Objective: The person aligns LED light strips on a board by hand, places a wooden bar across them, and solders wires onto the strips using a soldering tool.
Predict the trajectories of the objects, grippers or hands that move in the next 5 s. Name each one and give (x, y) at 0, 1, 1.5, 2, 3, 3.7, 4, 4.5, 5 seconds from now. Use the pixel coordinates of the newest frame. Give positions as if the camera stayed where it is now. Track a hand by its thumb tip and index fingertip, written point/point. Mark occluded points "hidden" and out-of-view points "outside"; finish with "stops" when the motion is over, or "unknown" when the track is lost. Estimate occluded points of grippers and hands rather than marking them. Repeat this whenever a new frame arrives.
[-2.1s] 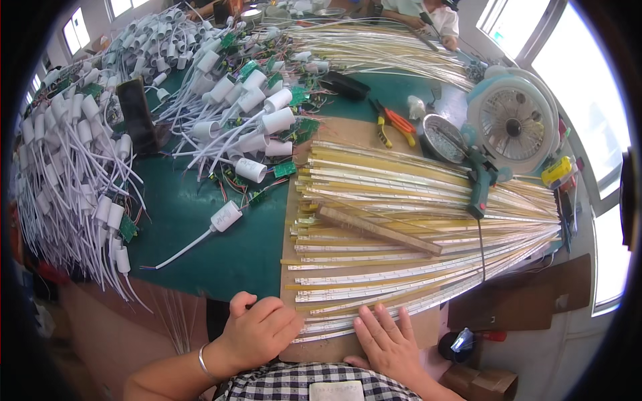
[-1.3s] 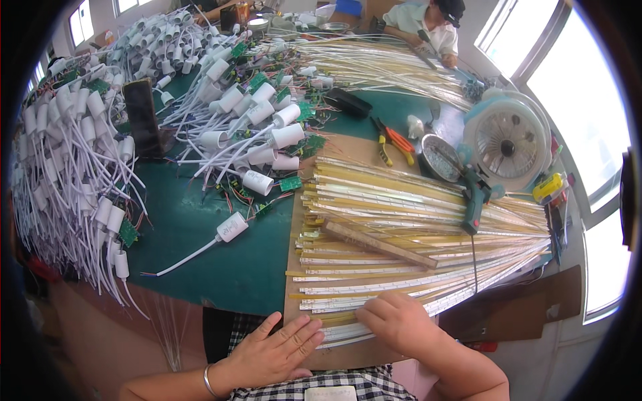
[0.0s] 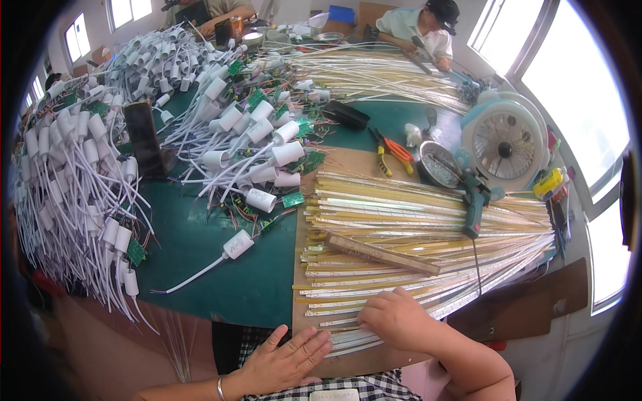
left hand: (318, 377)/(325, 345) (316, 380)/(323, 343) (314, 375)/(299, 325) (330, 379)/(327, 334) (331, 382)/(333, 339) (329, 382)/(334, 340) (330, 385)/(333, 341) (342, 372)/(340, 327) (342, 373)/(339, 327)
right hand: (365, 327)/(365, 323) (326, 362)/(344, 318) (326, 362)/(344, 317) (327, 363)/(344, 318) (380, 319)/(373, 310) (355, 341)/(361, 303) (349, 359)/(360, 314) (362, 336)/(367, 310) (380, 300)/(378, 296)

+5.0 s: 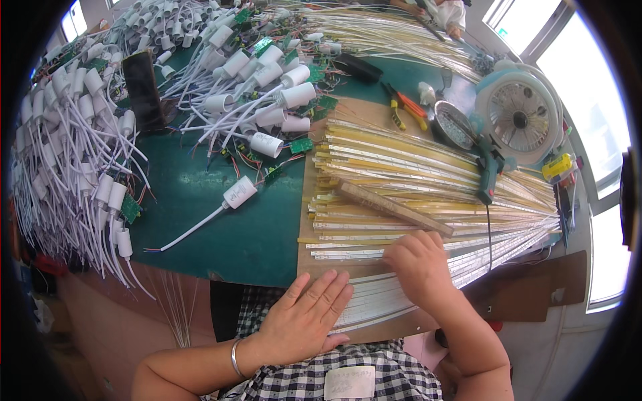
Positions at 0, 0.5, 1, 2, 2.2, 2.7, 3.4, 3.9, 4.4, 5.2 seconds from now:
left hand: (346, 340)/(345, 289) (344, 340)/(345, 289) (346, 340)/(342, 290) (352, 332)/(348, 284) (352, 332)/(348, 282) (350, 331)/(349, 282) (354, 334)/(353, 279) (329, 321)/(309, 266) (310, 253)/(320, 242) (306, 250)/(312, 244)
right hand: (389, 260)/(388, 257) (386, 274)/(388, 252) (362, 318)/(375, 266) (407, 248)/(404, 239) (411, 248)/(405, 244) (364, 276)/(372, 238) (349, 301)/(368, 251) (348, 302)/(367, 251) unknown

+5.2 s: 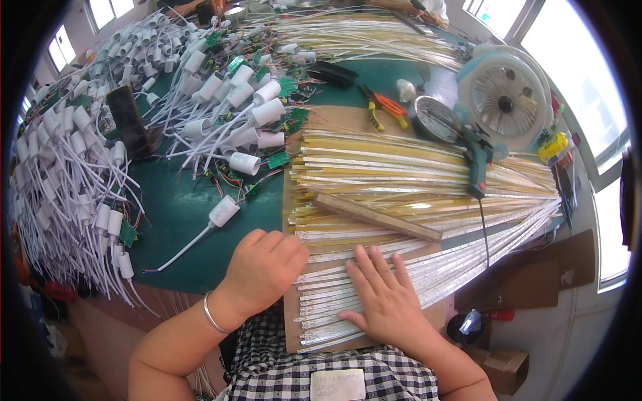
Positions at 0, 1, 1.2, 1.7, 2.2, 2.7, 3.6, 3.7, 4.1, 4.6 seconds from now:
left hand: (293, 261)/(298, 255) (297, 274)/(291, 269) (297, 275)/(290, 272) (299, 264)/(298, 259) (297, 263)/(299, 258) (305, 264)/(302, 258) (305, 261)/(305, 259) (305, 261)/(305, 257) (295, 256)/(294, 253) (302, 254)/(301, 248)

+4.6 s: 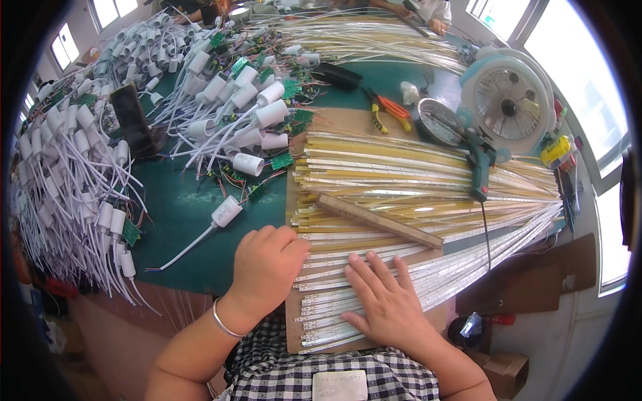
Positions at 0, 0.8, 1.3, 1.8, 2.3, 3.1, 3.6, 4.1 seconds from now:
left hand: (304, 255)/(303, 249) (297, 264)/(301, 258) (340, 325)/(322, 261) (342, 327)/(321, 264) (317, 279)/(315, 263) (307, 251)/(303, 247) (315, 255)/(310, 251) (318, 248)/(323, 235)

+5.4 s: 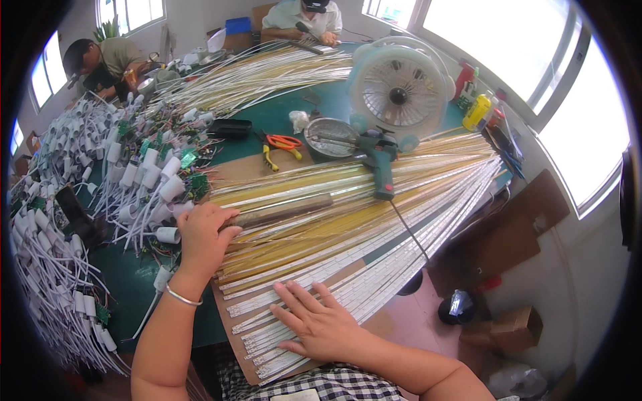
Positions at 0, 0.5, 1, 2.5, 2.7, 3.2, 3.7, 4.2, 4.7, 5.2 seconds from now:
left hand: (236, 231)/(234, 215) (238, 261)/(240, 257) (247, 306)/(253, 295) (291, 352)/(256, 310) (292, 351)/(256, 310) (248, 302)/(246, 286) (249, 315)/(250, 305) (250, 321)/(251, 309) (243, 300)/(240, 298) (241, 303)/(241, 292)
right hand: (279, 343)/(275, 305) (278, 341)/(275, 301) (285, 343)/(283, 305) (294, 341)/(288, 301) (288, 344)/(285, 299) stops

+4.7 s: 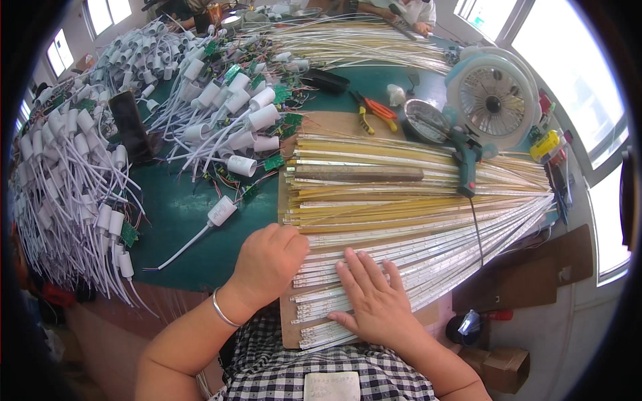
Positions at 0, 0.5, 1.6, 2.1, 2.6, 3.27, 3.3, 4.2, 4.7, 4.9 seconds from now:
wooden bar: (359, 173) (359, 173) (359, 173) (359, 173) (359, 173) (359, 173) (359, 174) (390, 240) (364, 262) (362, 260)
left hand: (302, 254)/(300, 252) (301, 257)/(305, 245) (327, 295)/(308, 244) (328, 295)/(311, 245) (329, 293)/(308, 242) (331, 293)/(311, 242) (331, 293)/(310, 242) (326, 287)/(311, 241) (326, 284)/(313, 239) (324, 279)/(311, 236)

